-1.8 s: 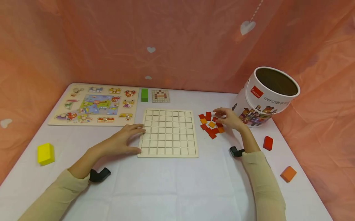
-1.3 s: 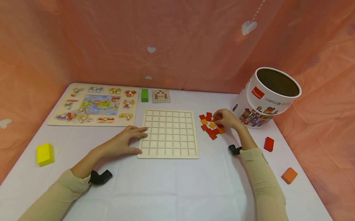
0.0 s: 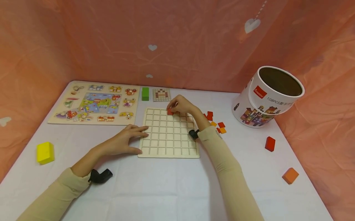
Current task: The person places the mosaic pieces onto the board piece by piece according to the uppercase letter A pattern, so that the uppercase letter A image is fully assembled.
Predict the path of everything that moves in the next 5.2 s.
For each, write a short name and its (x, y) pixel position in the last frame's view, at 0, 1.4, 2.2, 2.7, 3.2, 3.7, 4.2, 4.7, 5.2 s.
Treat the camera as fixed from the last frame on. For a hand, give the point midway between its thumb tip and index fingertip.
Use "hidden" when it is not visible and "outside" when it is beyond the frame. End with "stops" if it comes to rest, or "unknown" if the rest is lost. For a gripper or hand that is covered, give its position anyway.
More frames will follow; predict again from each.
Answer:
red square tile: (210, 114) (211, 115) (165, 115) stops
red square tile: (221, 125) (221, 125) (221, 125) (221, 125) (221, 125) (221, 125) (221, 125) (224, 124) (191, 114)
right hand: (167, 110) (206, 112) (162, 114) (160, 113) (160, 122) (202, 112) (218, 123) (218, 124) (189, 113)

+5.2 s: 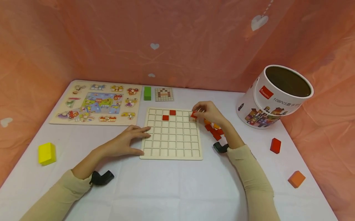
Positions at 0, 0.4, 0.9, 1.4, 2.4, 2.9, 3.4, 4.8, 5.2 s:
red square tile: (194, 115) (180, 117) stops
red square tile: (213, 119) (213, 119) (213, 119) (214, 119) (215, 117) (183, 113) (159, 122) stops
right hand: (192, 113) (177, 116) (177, 116) (201, 114) (210, 118) (180, 112) (157, 120) (203, 112) (203, 116)

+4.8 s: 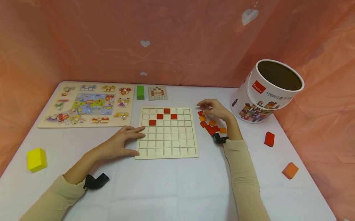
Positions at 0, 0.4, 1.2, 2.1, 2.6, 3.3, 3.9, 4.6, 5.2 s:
red square tile: (200, 113) (201, 113) (156, 128) (152, 129) stops
red square tile: (216, 128) (216, 128) (216, 128) (216, 128) (216, 128) (214, 128) (161, 132) (154, 135) (152, 136)
right hand: (198, 110) (197, 113) (153, 126) (160, 126) (209, 125) (209, 127) (159, 130) (152, 144) (154, 146)

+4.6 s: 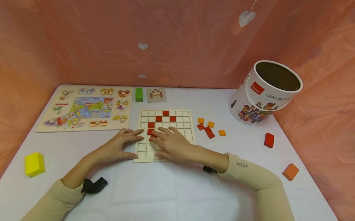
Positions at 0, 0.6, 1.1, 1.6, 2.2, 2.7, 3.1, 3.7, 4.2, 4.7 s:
red square tile: (211, 134) (211, 134) (211, 134) (211, 134) (212, 136) (205, 131) (182, 124) stops
right hand: (151, 146) (152, 149) (165, 139) (208, 131) (208, 138) (200, 134) (180, 123) (179, 123) (178, 136) (197, 126)

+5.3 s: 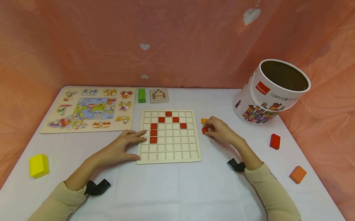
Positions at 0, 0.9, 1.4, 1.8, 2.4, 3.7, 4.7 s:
red square tile: (205, 130) (185, 132) stops
red square tile: (211, 133) (211, 133) (211, 133) (211, 133) (212, 135) (188, 139) (184, 139)
right hand: (202, 132) (184, 132) (183, 143) (187, 139) (208, 136) (186, 139) (187, 145)

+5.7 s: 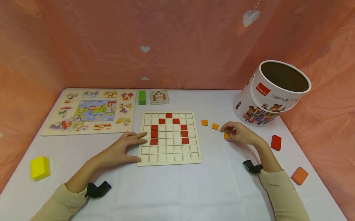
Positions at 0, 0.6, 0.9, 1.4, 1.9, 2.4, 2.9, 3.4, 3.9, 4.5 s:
orange square tile: (227, 136) (214, 139) (186, 133) (165, 134) (164, 132) stops
orange square tile: (205, 123) (205, 123) (205, 123) (205, 123) (205, 123) (205, 123) (205, 123) (205, 124) (184, 124) (172, 133)
right hand: (221, 136) (208, 141) (183, 135) (161, 134) (162, 142) (163, 142) (200, 118) (201, 124) (180, 124) (168, 131)

